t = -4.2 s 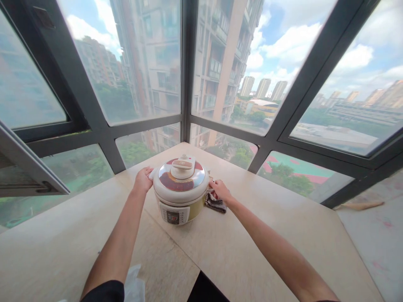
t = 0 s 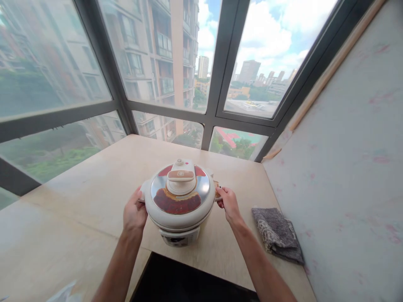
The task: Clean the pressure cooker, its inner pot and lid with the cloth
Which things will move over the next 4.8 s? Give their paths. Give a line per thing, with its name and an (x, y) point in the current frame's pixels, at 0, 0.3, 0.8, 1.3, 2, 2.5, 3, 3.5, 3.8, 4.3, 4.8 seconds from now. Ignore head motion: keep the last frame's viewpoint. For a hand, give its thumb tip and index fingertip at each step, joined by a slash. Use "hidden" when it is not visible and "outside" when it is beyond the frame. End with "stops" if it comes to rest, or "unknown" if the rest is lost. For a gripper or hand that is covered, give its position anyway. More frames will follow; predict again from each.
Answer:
cream and gold pressure cooker body: (181, 225) (211, 224) (214, 224) (215, 226) (208, 222) (208, 223) (209, 223) (209, 223) (209, 223) (209, 223) (211, 214)
white and red pressure cooker lid: (180, 190) (212, 191) (214, 192) (216, 192) (215, 192) (214, 192) (214, 192) (213, 192) (213, 192) (214, 192) (224, 178)
left hand: (142, 193)/(143, 187) (175, 189)/(175, 182) (181, 187)/(177, 183) (180, 187)/(178, 183) (181, 189)/(183, 186) (180, 189)/(184, 188) (182, 180)/(183, 180) stops
right hand: (216, 187)/(218, 193) (246, 192)/(247, 199) (251, 194)/(248, 197) (250, 194)/(247, 196) (209, 186)/(213, 173) (209, 187)/(214, 176) (204, 178)/(214, 176) (204, 176)/(216, 174) (205, 173)/(217, 173) (204, 176)/(216, 171) (216, 154)/(226, 161)

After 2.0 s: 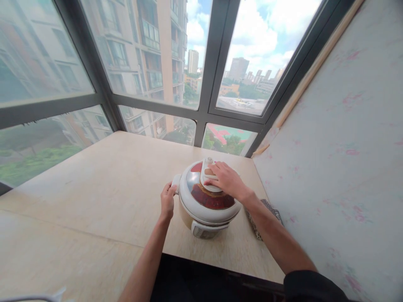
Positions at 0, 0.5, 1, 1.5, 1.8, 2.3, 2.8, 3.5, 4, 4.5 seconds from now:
cream and gold pressure cooker body: (204, 216) (204, 217) (205, 217) (205, 217) (204, 218) (205, 217) (207, 208) (208, 201) stops
white and red pressure cooker lid: (210, 187) (210, 187) (209, 187) (208, 188) (208, 188) (209, 187) (219, 173) (237, 158) (236, 169) (234, 172)
left hand: (176, 186)/(177, 183) (175, 186)/(179, 185) (177, 177)/(178, 177) stops
right hand: (204, 182)/(208, 169) (205, 183)/(209, 172) (199, 174)/(209, 172) (199, 172)/(210, 170) (200, 169)/(212, 168) (200, 172)/(211, 166) (211, 151)/(220, 157) (235, 142)/(242, 146) (236, 156)/(243, 159) (233, 160)/(240, 162)

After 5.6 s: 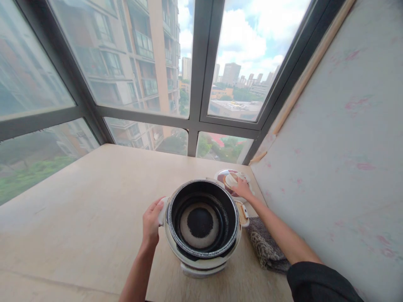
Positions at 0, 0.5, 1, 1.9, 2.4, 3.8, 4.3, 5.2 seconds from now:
cream and gold pressure cooker body: (202, 226) (201, 231) (176, 231) (178, 237) stops
black-lined inner pot: (202, 219) (203, 215) (179, 215) (175, 216) (176, 218) (279, 291) (251, 259) (247, 236)
left hand: (165, 202)/(166, 199) (164, 204)/(163, 214) (141, 201)/(140, 208) (134, 212)/(138, 214) (136, 213)/(139, 217) (245, 294)/(228, 279) (227, 270)/(216, 261) (226, 244)/(220, 240)
right hand: (233, 187)/(237, 178) (239, 201)/(235, 199) (216, 208)/(216, 198) (208, 201)/(206, 204) (205, 202)/(206, 202) (318, 272)/(304, 253) (274, 241)/(271, 231) (273, 222)/(269, 218)

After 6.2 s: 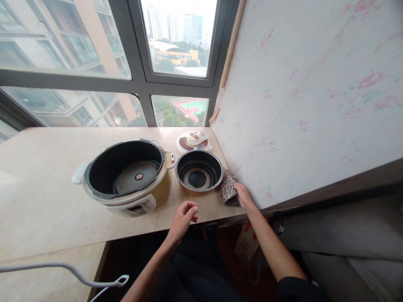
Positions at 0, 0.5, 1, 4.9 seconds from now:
gray-brown patterned cloth: (230, 188) (230, 194) (227, 208) (162, 159)
left hand: (199, 207)/(197, 207) (207, 219)/(208, 227) (230, 203)/(232, 205) (37, 267)/(70, 245)
right hand: (233, 185)/(237, 189) (235, 193)/(238, 194) (234, 210)/(234, 213) (135, 154)/(143, 150)

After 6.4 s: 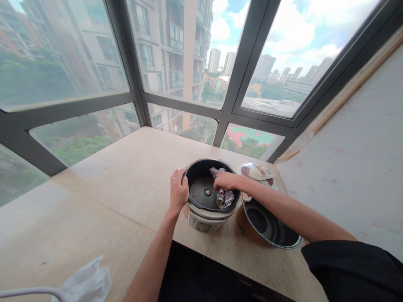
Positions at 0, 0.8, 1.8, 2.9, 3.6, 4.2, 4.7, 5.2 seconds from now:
gray-brown patterned cloth: (222, 191) (198, 189) (200, 174) (224, 191) (210, 199) (196, 189) hidden hidden
left hand: (184, 177)/(187, 170) (184, 177)/(187, 170) (209, 165)/(198, 158) (237, 188)/(238, 185) (208, 210)/(213, 209) (187, 186)/(195, 193) unknown
right hand: (224, 187)/(219, 194) (201, 182)/(193, 181) (222, 178)/(221, 170) (239, 175)/(236, 175) stops

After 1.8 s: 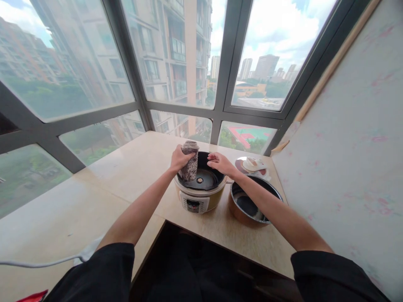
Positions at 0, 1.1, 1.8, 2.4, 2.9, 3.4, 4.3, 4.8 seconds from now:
gray-brown patterned cloth: (189, 162) (212, 177) (195, 180) (186, 174) hidden hidden (196, 171) (199, 179)
left hand: (196, 153)/(187, 149) (223, 173)/(224, 171) (192, 187)/(198, 189) (178, 172)/(185, 178) unknown
right hand: (208, 164)/(208, 158) (224, 162)/(224, 164) stops

